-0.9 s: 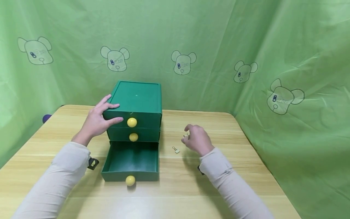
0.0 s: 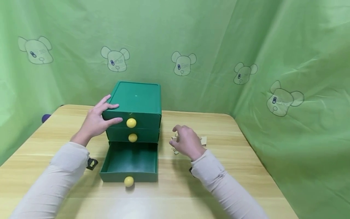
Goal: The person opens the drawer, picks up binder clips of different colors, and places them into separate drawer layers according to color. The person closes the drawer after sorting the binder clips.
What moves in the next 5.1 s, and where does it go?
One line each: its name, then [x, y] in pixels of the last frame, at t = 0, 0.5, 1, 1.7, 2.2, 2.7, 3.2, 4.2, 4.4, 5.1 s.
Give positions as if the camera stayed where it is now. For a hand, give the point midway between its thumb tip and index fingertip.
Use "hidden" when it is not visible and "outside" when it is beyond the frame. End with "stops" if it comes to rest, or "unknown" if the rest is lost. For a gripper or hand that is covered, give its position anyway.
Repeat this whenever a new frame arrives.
large yellow binder clip: [175, 137] [167, 139] [160, 142] [152, 149] [147, 151] [146, 151] [144, 162] [149, 159] stops
right hand: [180, 136] [173, 137] [166, 141] [159, 148] [154, 150] [152, 150] [152, 149] [171, 140] [179, 137] [200, 135]

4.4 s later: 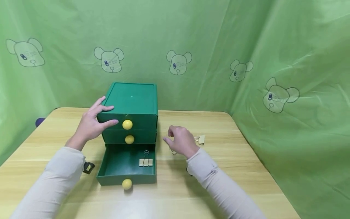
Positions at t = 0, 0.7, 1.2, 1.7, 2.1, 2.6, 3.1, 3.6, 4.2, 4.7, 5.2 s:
large yellow binder clip: [201, 139] [201, 139] [201, 139] [198, 141] [198, 141] [199, 137] [202, 130] [202, 128] [194, 134] [183, 142] [170, 147]
right hand: [176, 137] [197, 134] [205, 139] [207, 141] [207, 141] [208, 137] [209, 130] [210, 128] [202, 134] [191, 142] [178, 148]

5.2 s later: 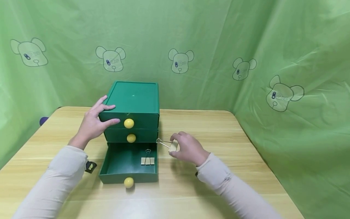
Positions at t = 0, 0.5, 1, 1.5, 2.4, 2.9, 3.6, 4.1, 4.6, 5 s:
large yellow binder clip: [172, 146] [161, 151] [153, 153] [149, 155] [148, 169] stops
right hand: [179, 147] [169, 151] [161, 153] [157, 156] [158, 154] [165, 147] [180, 144] [183, 149] [185, 152] [187, 150]

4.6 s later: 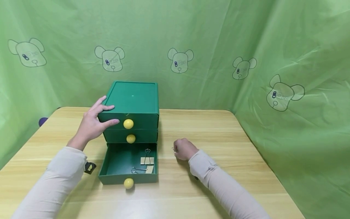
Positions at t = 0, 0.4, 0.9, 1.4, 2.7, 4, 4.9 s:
small yellow binder clip: [175, 150] [176, 149] [178, 143] [172, 146] [154, 150] hidden hidden
green drawer with yellow knob: [130, 166] [130, 166] [130, 166] [130, 166] [130, 166] [131, 166] [132, 151]
left hand: [126, 114] [126, 113] [126, 113] [126, 113] [126, 113] [116, 154] [120, 149]
right hand: [185, 152] [187, 150] [185, 142] [179, 145] [163, 151] [166, 155] [165, 147]

